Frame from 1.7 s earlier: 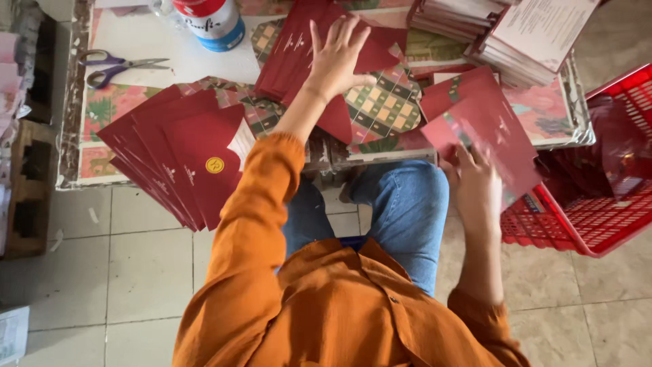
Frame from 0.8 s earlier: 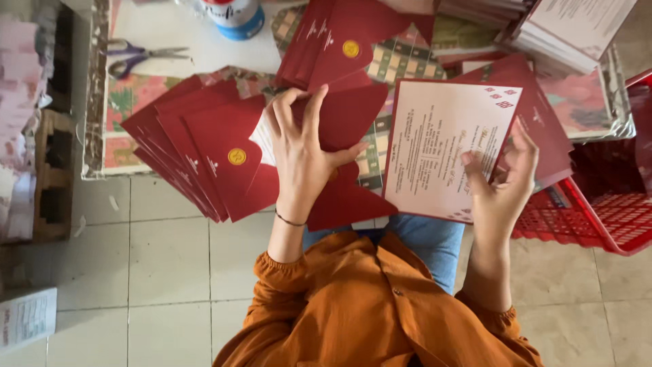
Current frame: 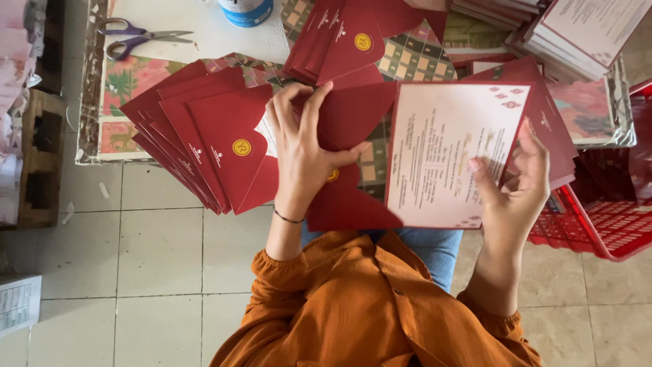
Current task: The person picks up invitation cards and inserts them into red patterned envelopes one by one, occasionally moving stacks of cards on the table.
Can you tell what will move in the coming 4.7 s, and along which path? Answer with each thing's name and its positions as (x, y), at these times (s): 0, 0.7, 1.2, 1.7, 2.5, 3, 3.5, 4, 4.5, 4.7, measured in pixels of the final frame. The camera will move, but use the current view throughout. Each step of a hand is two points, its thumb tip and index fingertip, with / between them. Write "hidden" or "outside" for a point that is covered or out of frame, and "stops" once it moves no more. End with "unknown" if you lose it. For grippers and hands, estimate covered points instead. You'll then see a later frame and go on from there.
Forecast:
red patterned envelope: (351, 153) (254, 125) (231, 135) (231, 135) (231, 135) hidden hidden hidden hidden hidden
red patterned envelope: (372, 41) (372, 41) (382, 45) (394, 39) (439, 165) (263, 133) (216, 174) stops
red patterned envelope: hidden hidden hidden hidden (379, 50) (379, 50) (377, 40) (381, 52) (387, 71) (366, 135)
invitation card: (455, 155) (283, 118) (252, 115) (252, 115) (252, 115) hidden hidden hidden hidden hidden
invitation card: (540, 117) (540, 117) (530, 123) (595, 127) (466, 175) (277, 119) (273, 129) (268, 141) (261, 157) (261, 157)
invitation card: hidden hidden hidden hidden (540, 143) (540, 143) (525, 127) (519, 134) (569, 158) (574, 148)
left hand: (374, 144)/(330, 90) (260, 122)/(190, 72) (399, 48)/outside (390, 29)/outside (427, 170)/(395, 79) (254, 113)/(192, 54) (391, 55)/outside unknown
right hand: (472, 164)/(515, 138) (481, 144)/(508, 118) (478, 151)/(490, 133) (615, 146)/outside (459, 168)/(485, 141) (475, 157)/(514, 130) (481, 158)/(504, 136) (507, 158)/(518, 138) (569, 157)/(562, 139) (621, 184)/(628, 170)

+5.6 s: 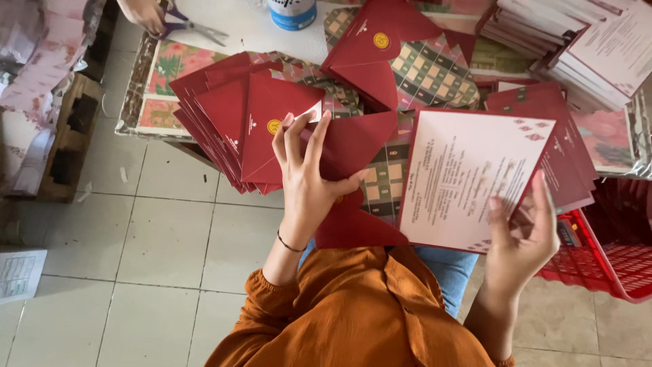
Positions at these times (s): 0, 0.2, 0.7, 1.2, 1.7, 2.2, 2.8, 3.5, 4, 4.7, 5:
red patterned envelope: (362, 173) (360, 175) (369, 187) (378, 166) (259, 99) (258, 112) (258, 112) (258, 112) (258, 112) hidden hidden
red patterned envelope: (397, 56) (397, 56) (397, 56) (397, 56) (397, 56) (403, 42) (408, 16) (374, 169) (404, 164) (254, 100) (254, 100)
invitation card: (474, 181) (470, 185) (449, 191) (390, 170) (272, 88) (277, 95) (277, 95) (277, 95) (277, 95) hidden hidden
invitation card: (560, 158) (560, 158) (560, 158) (560, 158) (560, 158) (547, 80) (612, 139) (462, 157) (417, 177) (276, 86) (276, 86)
invitation card: hidden hidden hidden hidden hidden hidden (543, 112) (543, 112) (543, 112) (543, 112) (568, 82)
left hand: (368, 172)/(329, 121) (371, 171)/(331, 120) (386, 187)/(348, 127) (382, 173)/(345, 115) (252, 83)/(176, 48) (430, 59)/outside (412, 16)/outside (403, 160)/(370, 108) (417, 165)/(387, 107) (412, 51)/outside (431, 35)/outside
right hand: (496, 203)/(539, 183) (491, 207)/(536, 186) (482, 211)/(510, 188) (424, 204)/(439, 168) (485, 166)/(515, 145) (503, 158)/(515, 150) outside/(650, 201) (474, 183)/(519, 152) (410, 191)/(435, 149) (493, 162)/(515, 149) (503, 157)/(521, 149)

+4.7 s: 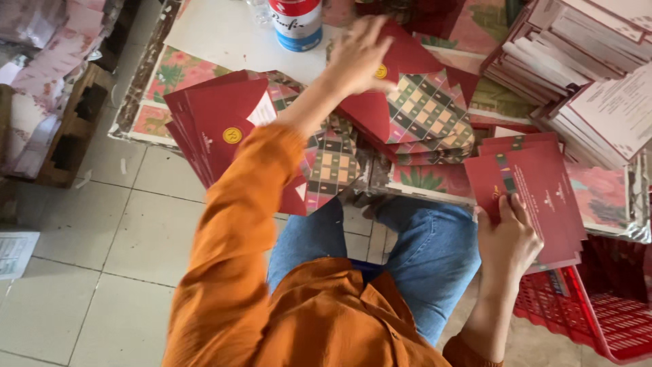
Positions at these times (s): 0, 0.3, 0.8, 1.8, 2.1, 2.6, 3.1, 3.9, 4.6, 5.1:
red patterned envelope: (397, 87) (405, 89) (380, 70) (320, 199) (333, 198) (338, 213) (351, 213) (381, 207) (255, 137) (255, 137)
invitation card: (522, 204) (536, 194) (529, 201) (507, 211) (518, 229) (404, 226) (419, 223) (390, 223) (279, 124) (279, 124)
invitation card: hidden hidden hidden hidden hidden (523, 211) (523, 211) (523, 211) (527, 204) (529, 199)
left hand: (407, 100)/(400, 31) (429, 84)/(423, 35) (389, 61)/outside (315, 193)/(260, 150) (344, 195)/(295, 152) (355, 203)/(317, 153) (375, 213)/(337, 153) (389, 213)/(347, 147) (392, 136)/(383, 65) (435, 88)/(432, 40)
right hand: (483, 215)/(507, 204) (492, 214)/(512, 205) (532, 224)/(532, 208) (505, 215)/(509, 211) (631, 268)/(634, 263) (452, 231)/(491, 197) (460, 227)/(492, 204) (403, 234)/(416, 201) (497, 215)/(506, 204) (536, 226)/(534, 215)

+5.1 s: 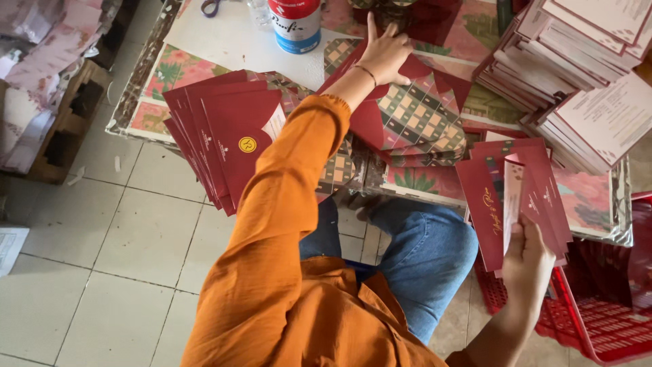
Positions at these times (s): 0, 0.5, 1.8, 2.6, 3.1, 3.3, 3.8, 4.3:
red patterned envelope: (392, 97) (382, 138) (268, 141) (253, 149) stops
red patterned envelope: hidden hidden (390, 95) (394, 102) (368, 121) (351, 133) (335, 187) (364, 205)
invitation card: (514, 204) (551, 204) (288, 141) (281, 138) stops
invitation card: (487, 209) (487, 209) (487, 209) (540, 235) (522, 223) (516, 221) (497, 222) (490, 225)
left hand: (425, 95)/(423, 49) (408, 126)/(395, 68) (277, 119)/(240, 76) (419, 110)/(414, 60) unknown
right hand: (521, 230)/(519, 220) (622, 250)/(633, 245) (478, 221)/(521, 201) (483, 233)/(505, 217) (478, 235)/(508, 217) (480, 237)/(510, 219) (477, 236)/(509, 220) (484, 239)/(499, 219)

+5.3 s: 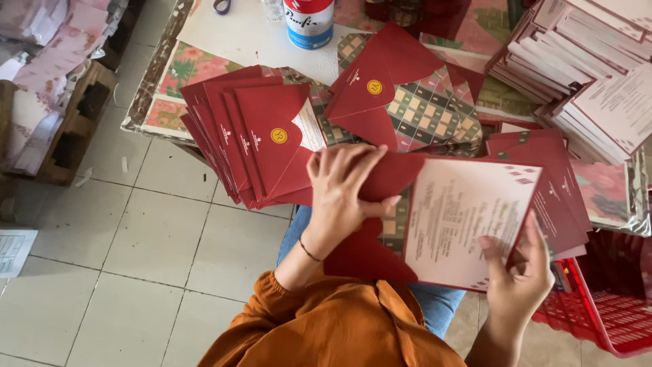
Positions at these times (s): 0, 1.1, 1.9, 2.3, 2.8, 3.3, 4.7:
red patterned envelope: (377, 216) (258, 142) (258, 142) (258, 142) (258, 142) (258, 142) hidden
red patterned envelope: (397, 90) (397, 90) (430, 116) (404, 182) (425, 193) (324, 146) (280, 145)
red patterned envelope: hidden hidden hidden (394, 76) (394, 76) (394, 76) (403, 133)
invitation card: (471, 224) (285, 135) (285, 135) (285, 135) (285, 135) hidden hidden
invitation card: (555, 199) (522, 192) (621, 201) (507, 207) (474, 216) (347, 145) (304, 135)
invitation card: hidden hidden (534, 203) (534, 203) (534, 203) (512, 200) (559, 167)
left hand: (404, 203)/(382, 152) (362, 112)/(350, 42) (443, 112)/(434, 32) (424, 179)/(397, 115) (435, 211)/(424, 126) (324, 143)/(296, 90) (432, 128)/(412, 48)
right hand: (489, 244)/(533, 223) (482, 206)/(517, 190) outside (517, 225)/(584, 210) (468, 229)/(517, 207) (467, 214)/(503, 184) (561, 185)/(649, 176)

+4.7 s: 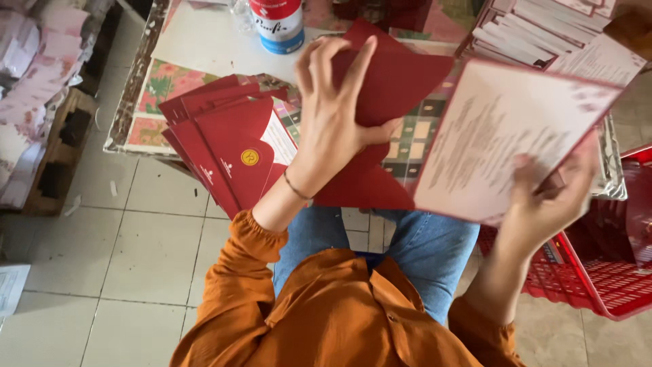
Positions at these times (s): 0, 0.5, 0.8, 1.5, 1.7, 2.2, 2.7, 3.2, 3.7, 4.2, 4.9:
red patterned envelope: (377, 127) (413, 155) (388, 159) (262, 130) (262, 130) (262, 130) (262, 130) (262, 130) (262, 130) (262, 130) hidden
red patterned envelope: hidden (386, 62) (386, 62) (386, 62) (389, 62) (376, 99) (360, 144) (359, 175) (377, 176) (340, 143) (239, 159)
invitation card: (511, 143) (488, 162) (425, 165) (292, 111) (292, 111) (292, 111) (292, 111) (292, 111) (292, 111) hidden hidden
invitation card: hidden hidden (514, 165) (514, 165) (514, 165) (512, 166) (491, 173) (464, 181) (449, 192) (352, 154) hidden
invitation card: hidden hidden hidden hidden hidden hidden hidden (519, 150) (519, 150) (519, 150) (514, 133)
left hand: (404, 121)/(373, 47) (434, 155)/(406, 79) (405, 164)/(379, 96) (394, 80)/(396, 17) (414, 75)/(415, 5) unknown
right hand: (529, 161)/(605, 144) (481, 181)/(538, 154) (410, 195)/(438, 155) (483, 177)/(497, 161) (486, 177)/(500, 161) (485, 178)/(496, 168) unknown

